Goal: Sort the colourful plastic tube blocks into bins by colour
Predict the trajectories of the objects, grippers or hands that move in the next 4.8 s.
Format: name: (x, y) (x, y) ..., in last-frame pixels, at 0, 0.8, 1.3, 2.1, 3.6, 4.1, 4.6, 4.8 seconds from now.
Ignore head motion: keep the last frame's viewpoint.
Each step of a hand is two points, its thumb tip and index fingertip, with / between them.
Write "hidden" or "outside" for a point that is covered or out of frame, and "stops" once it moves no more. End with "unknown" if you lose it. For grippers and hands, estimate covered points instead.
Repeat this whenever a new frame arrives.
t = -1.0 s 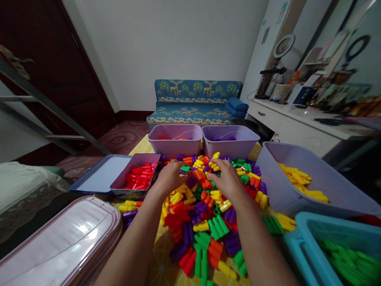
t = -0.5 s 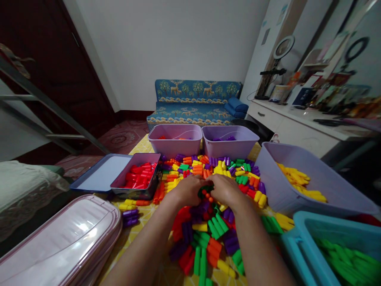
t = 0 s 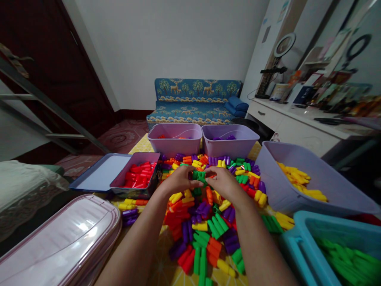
green tube block: (200, 177) (207, 168) (320, 164) hidden hidden hidden hidden hidden
red tube block: hidden hidden hidden (204, 178) (189, 163) hidden hidden hidden
left hand: (203, 185)/(197, 180) (194, 168)/(192, 167) (194, 172)/(193, 166) (197, 179)/(206, 170) (195, 166)/(193, 158) (189, 163)/(190, 154) (190, 177)/(196, 168) (188, 172)/(194, 169)
right hand: (209, 179)/(203, 173) (204, 169)/(202, 167) (310, 165)/(314, 145) (213, 181)/(206, 170) (208, 163)/(207, 162) (206, 167)/(204, 166) (201, 172)/(199, 170) (197, 173)/(196, 169)

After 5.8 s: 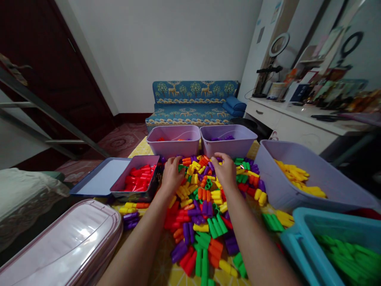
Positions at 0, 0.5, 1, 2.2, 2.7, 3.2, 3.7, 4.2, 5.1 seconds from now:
orange tube block: hidden hidden (188, 171) (199, 173) (196, 172) (192, 167) (174, 139) hidden hidden
left hand: (183, 169)/(183, 158) (186, 178)/(191, 164) (188, 177)/(189, 165) (194, 175)/(195, 169) (191, 172)/(192, 168) (190, 165)/(188, 162) (191, 146)/(187, 140) (185, 177)/(184, 164) (193, 152)/(193, 154)
right hand: (213, 158)/(214, 155) (194, 179)/(193, 167) (197, 178)/(199, 177) (199, 175)/(197, 169) (203, 174)/(201, 169) stops

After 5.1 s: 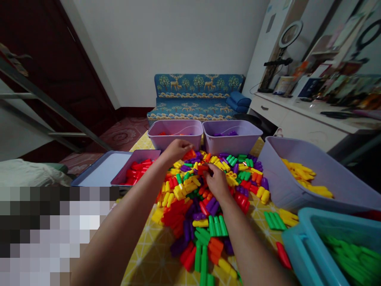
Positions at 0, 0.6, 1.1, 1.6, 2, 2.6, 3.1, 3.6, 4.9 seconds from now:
orange tube block: (190, 154) (186, 133) stops
green tube block: hidden hidden hidden hidden hidden (201, 170) (204, 162) hidden hidden
left hand: (195, 147)/(195, 149) (197, 169)/(196, 161) (199, 174)/(194, 163) (184, 157)/(190, 162) (198, 175)/(198, 169) (193, 171)/(194, 158) (189, 168)/(188, 160) (190, 168)/(188, 162) (194, 178)/(188, 179)
right hand: (205, 171)/(201, 165) (219, 164)/(217, 158) (219, 167)/(224, 166) (195, 168)/(196, 155) (216, 173)/(215, 163) (200, 172)/(199, 172) (206, 162)/(204, 161) (327, 168)/(339, 136) (218, 156)/(218, 159)

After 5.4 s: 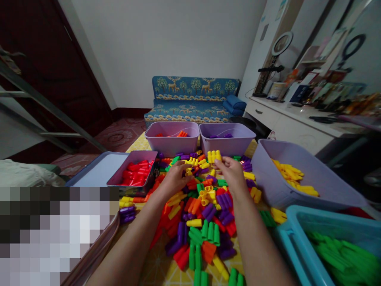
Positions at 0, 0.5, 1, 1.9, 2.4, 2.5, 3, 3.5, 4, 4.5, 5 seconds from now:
purple tube block: hidden hidden hidden hidden hidden hidden hidden hidden (191, 168) (191, 170) (208, 135)
left hand: (192, 176)/(193, 167) (187, 176)/(181, 169) (194, 183)/(192, 162) (190, 173)/(190, 168) (187, 178)/(186, 171) (179, 186)/(179, 177) (186, 188)/(192, 168) (190, 173)/(189, 163) (191, 167)/(192, 162) (190, 169)/(193, 166) (187, 170)/(190, 169)
right hand: (218, 159)/(218, 160) (212, 165)/(211, 163) (194, 179)/(195, 162) (206, 161)/(205, 164) (240, 151)/(236, 150) (219, 155)/(217, 156) (193, 179)/(193, 164) (199, 174)/(197, 164) (195, 171)/(192, 167) (193, 175)/(192, 172) (211, 137)/(213, 138)

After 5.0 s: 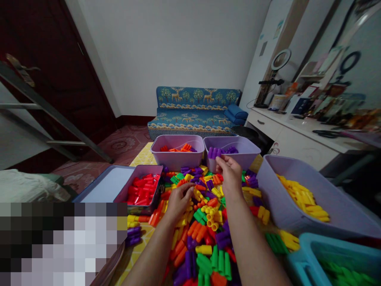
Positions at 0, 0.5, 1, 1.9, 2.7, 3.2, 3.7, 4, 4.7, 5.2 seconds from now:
orange tube block: hidden hidden (198, 186) (192, 186) (190, 182) (190, 139) hidden hidden hidden hidden
left hand: (193, 187)/(196, 185) (193, 188)/(196, 186) (194, 188)/(195, 183) (191, 189)/(195, 183) (192, 185)/(192, 181) (194, 141)/(194, 143) (185, 187)/(182, 176) (192, 196)/(191, 180) (190, 194)/(194, 180) (190, 182)/(197, 171)
right hand: (217, 156)/(219, 155) (213, 175)/(214, 172) (203, 194)/(198, 182) (201, 192)/(194, 180) (203, 185)/(200, 181) (193, 143)/(190, 137) (198, 182)/(197, 180) (195, 197)/(199, 183) (200, 193)/(195, 180) (202, 192)/(197, 183)

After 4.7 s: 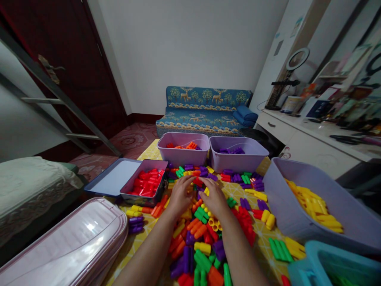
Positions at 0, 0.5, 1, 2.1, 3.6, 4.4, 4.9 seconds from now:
left hand: (193, 191)/(197, 177) (194, 179)/(200, 169) (197, 182)/(202, 172) (199, 178)/(200, 167) (194, 191)/(197, 177) (196, 188)/(197, 185) (196, 188)/(196, 189)
right hand: (202, 191)/(198, 178) (205, 190)/(200, 181) (203, 191)/(206, 173) (198, 184)/(201, 175) (198, 189)/(196, 185) (197, 186)/(196, 183) (197, 187)/(195, 183)

